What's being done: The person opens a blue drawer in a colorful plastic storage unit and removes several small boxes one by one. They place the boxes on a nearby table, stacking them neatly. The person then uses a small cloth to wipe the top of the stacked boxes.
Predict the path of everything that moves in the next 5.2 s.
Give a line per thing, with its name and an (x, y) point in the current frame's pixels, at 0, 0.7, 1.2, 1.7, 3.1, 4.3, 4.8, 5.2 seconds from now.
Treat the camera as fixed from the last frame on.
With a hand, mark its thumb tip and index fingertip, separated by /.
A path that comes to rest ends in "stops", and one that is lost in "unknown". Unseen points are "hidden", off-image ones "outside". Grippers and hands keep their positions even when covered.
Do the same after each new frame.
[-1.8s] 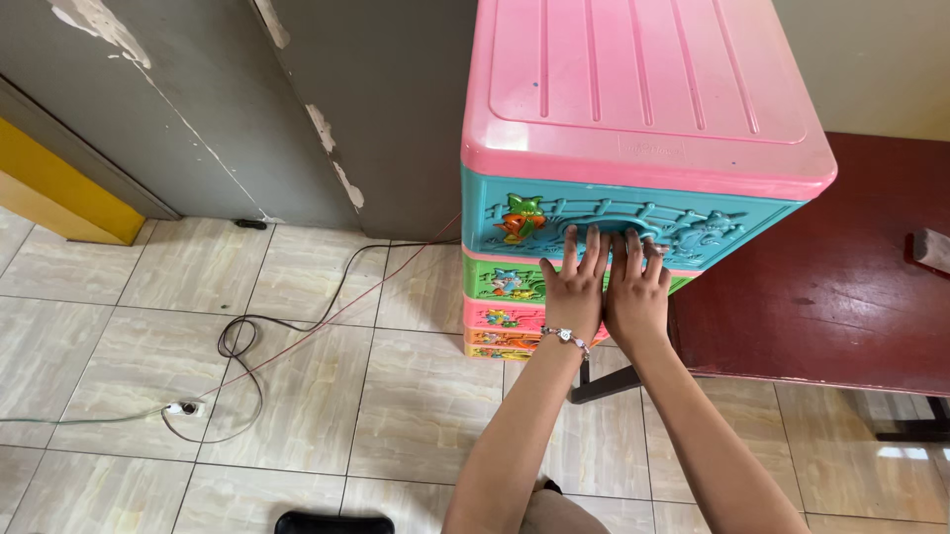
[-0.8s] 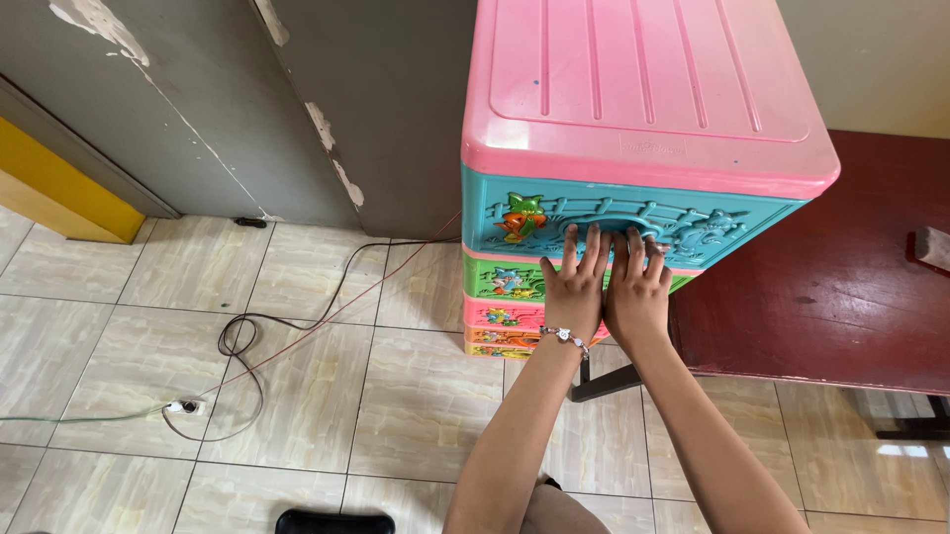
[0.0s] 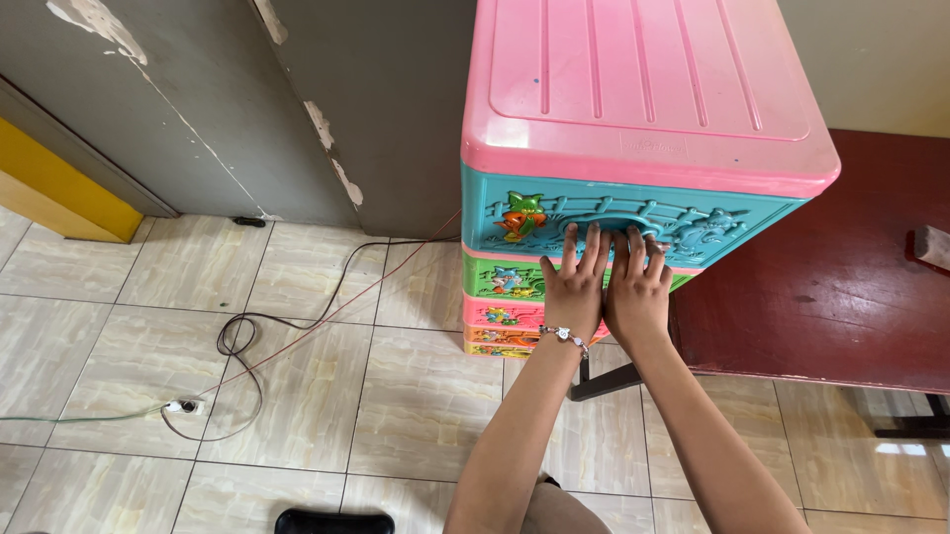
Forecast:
blue plastic drawer: (616, 218) (617, 218) (616, 222) (626, 236) (631, 271) (645, 298) (642, 298) (640, 309)
left hand: (596, 274)/(603, 233) (593, 276)/(602, 233) (603, 281)/(602, 237) (608, 314)/(602, 269) (605, 364)/(600, 335) (632, 356)/(581, 319) (627, 361)/(581, 324) (629, 387)/(581, 342)
right hand: (615, 280)/(626, 237) (614, 280)/(625, 236) (617, 284)/(623, 238) (611, 314)/(624, 269) (619, 353)/(621, 336) (694, 356)/(740, 329) (689, 366)/(732, 336) (699, 384)/(743, 350)

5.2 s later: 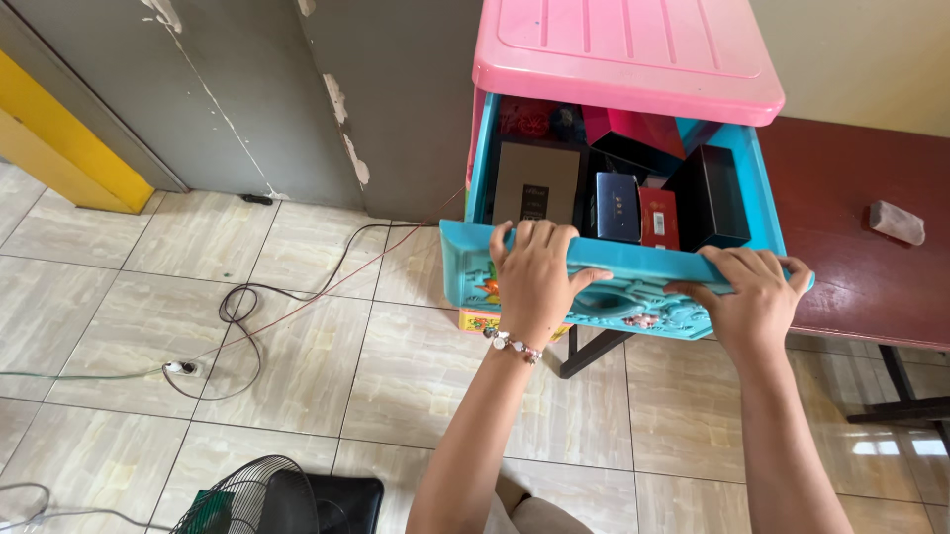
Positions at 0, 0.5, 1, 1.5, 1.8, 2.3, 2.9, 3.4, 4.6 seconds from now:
blue plastic drawer: (620, 215) (628, 229) (641, 229) (629, 233) (644, 229) (631, 232) (632, 242) (646, 246) (830, 387)
left hand: (610, 278)/(572, 241) (576, 281)/(525, 234) (513, 251)/(474, 255) (503, 255)/(473, 254) (518, 217)/(488, 229) (497, 208)/(486, 184) (502, 227)/(495, 222) (513, 215)/(502, 194) (680, 378)/(658, 341)
right hand: (671, 288)/(706, 257) (739, 276)/(756, 260) (798, 289)/(816, 302) (777, 287)/(795, 267) (770, 271)/(789, 229) (766, 266)/(792, 211) (770, 280)/(795, 239) (779, 262)/(802, 233) outside

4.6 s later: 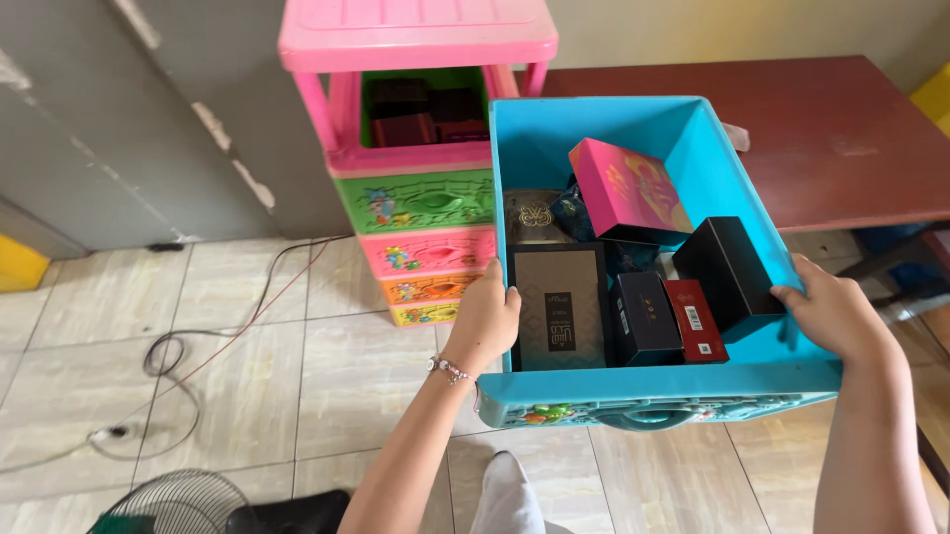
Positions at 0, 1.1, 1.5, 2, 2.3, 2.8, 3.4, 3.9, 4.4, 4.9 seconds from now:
blue plastic drawer: (638, 264) (652, 175) (640, 132) (631, 113) (633, 111) (630, 104) (626, 94) (632, 86) (628, 92) (628, 95)
left hand: (512, 287)/(493, 261) (562, 204)/(545, 179) (561, 163)/(544, 139) (557, 136)/(540, 116) (555, 134)/(541, 116) (554, 133)/(544, 119) (557, 113)/(545, 113) (580, 108)/(565, 77) (577, 121)/(567, 108) (582, 123)/(568, 114)
right hand: (776, 291)/(786, 258) (754, 209)/(769, 188) (735, 153)/(744, 136) (719, 131)/(728, 117) (719, 127)/(728, 113) (717, 121)/(728, 108) (710, 109)/(726, 101) (691, 107)/(712, 82) (684, 114)/(700, 110) (683, 119)/(701, 115)

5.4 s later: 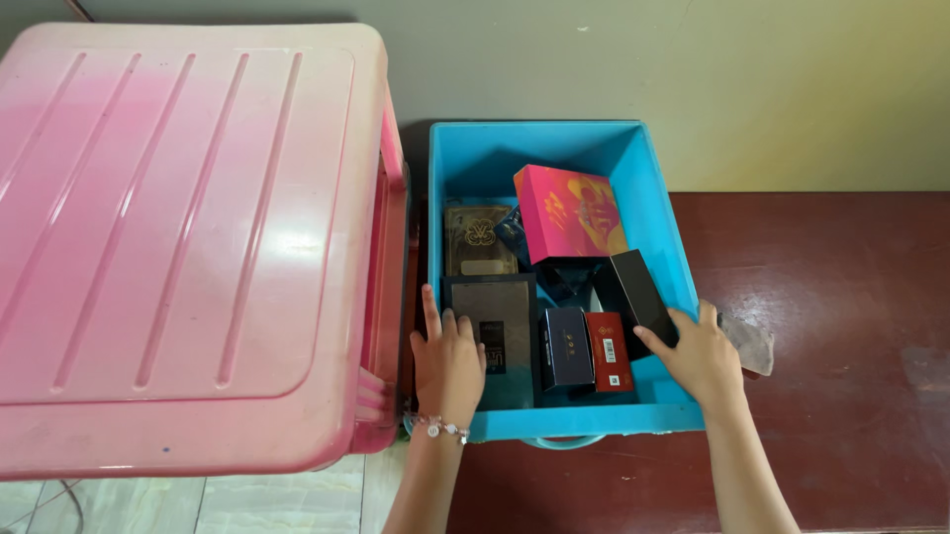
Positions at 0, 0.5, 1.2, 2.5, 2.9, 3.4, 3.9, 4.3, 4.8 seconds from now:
black box with silver patterned lid: (493, 340) (493, 340) (493, 340) (506, 347) (508, 348) (518, 338) (527, 323) (561, 283) (564, 286)
left hand: (479, 345)/(461, 329) (475, 344)/(455, 331) (510, 315)/(477, 262) (546, 308)/(506, 279) (563, 299)/(506, 260) (571, 321)/(528, 281) (576, 281)/(542, 267) (540, 262)/(496, 212) (534, 255)/(516, 227)
right hand: (638, 331)/(670, 312) (640, 324)/(673, 305) (560, 309)/(578, 263) (550, 336)/(552, 309) (543, 334)/(553, 315) (539, 352)/(560, 295) (544, 335)/(568, 273) (597, 271)/(612, 251) (608, 263)/(620, 251)

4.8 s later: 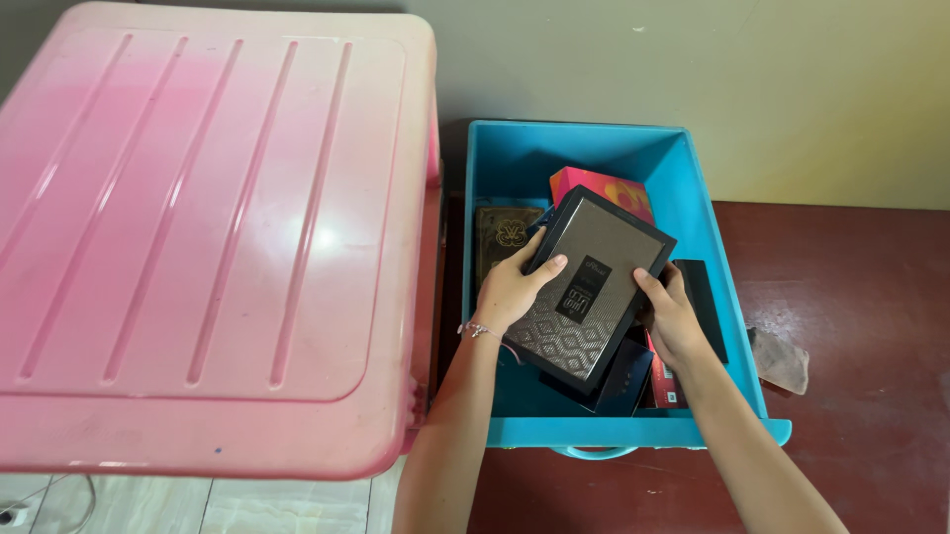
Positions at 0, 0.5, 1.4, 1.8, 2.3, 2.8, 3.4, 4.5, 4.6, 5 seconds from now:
black box with silver patterned lid: (586, 289) (604, 236) (632, 232) (608, 211) (570, 229) (559, 267) (599, 257) (926, 293) (930, 302) outside
left hand: (566, 259)/(547, 229) (512, 232)/(520, 210) (520, 244)/(489, 219) (544, 272)/(506, 207) (506, 243)/(476, 221) (494, 234)/(483, 220) (577, 268)/(532, 217) outside/(880, 282) (943, 319)/(870, 288) outside/(919, 319)
right hand: (640, 271)/(651, 258) (637, 283)/(665, 250) (712, 256)/(683, 257) (677, 261)/(622, 277) (662, 268)/(624, 260) (639, 292)/(615, 278) (651, 271)/(648, 261) outside outside outside

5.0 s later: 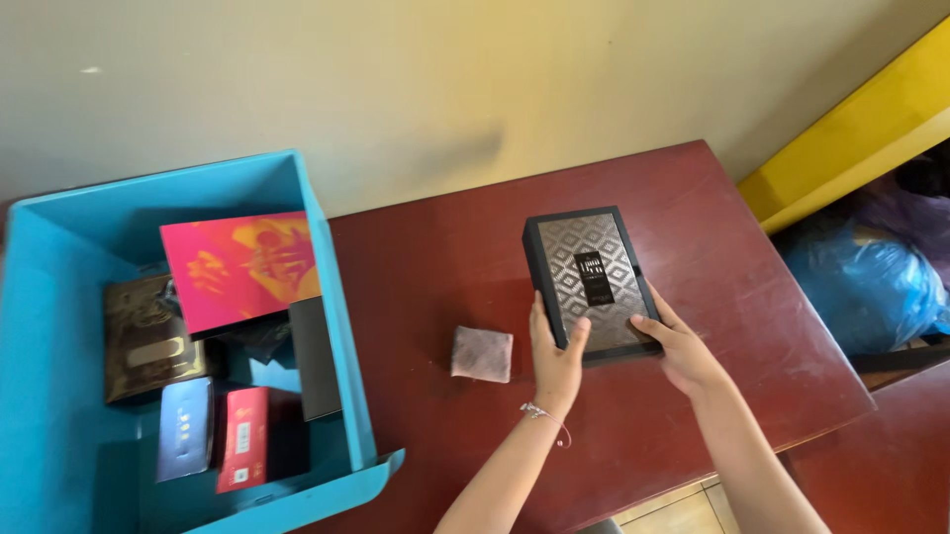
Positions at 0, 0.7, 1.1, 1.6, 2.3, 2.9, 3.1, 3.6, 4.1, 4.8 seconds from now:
black box with silver patterned lid: (591, 283) (647, 265) (640, 271) (641, 266) (637, 276) stops
pink and orange box: (242, 271) (242, 271) (242, 271) (242, 271) (242, 271) (225, 266) (233, 259) (217, 277) (196, 224) (278, 232)
left hand: (587, 321)/(542, 291) (665, 296)/(609, 279) (655, 298)/(607, 277) (647, 305)/(607, 270) (417, 315)/(401, 279) (174, 298)/(97, 290) (199, 301)/(137, 296) (200, 300)/(176, 288) (136, 298)/(155, 272) (185, 283)/(201, 268)
right hand: (635, 318)/(636, 280) (693, 287)/(688, 258) (677, 296)/(681, 265) (678, 291)/(686, 263) (436, 337)/(423, 296) (225, 377)/(214, 311) (223, 369)/(199, 326) (219, 366)/(213, 323) (246, 318)/(295, 262) (295, 305)/(325, 252)

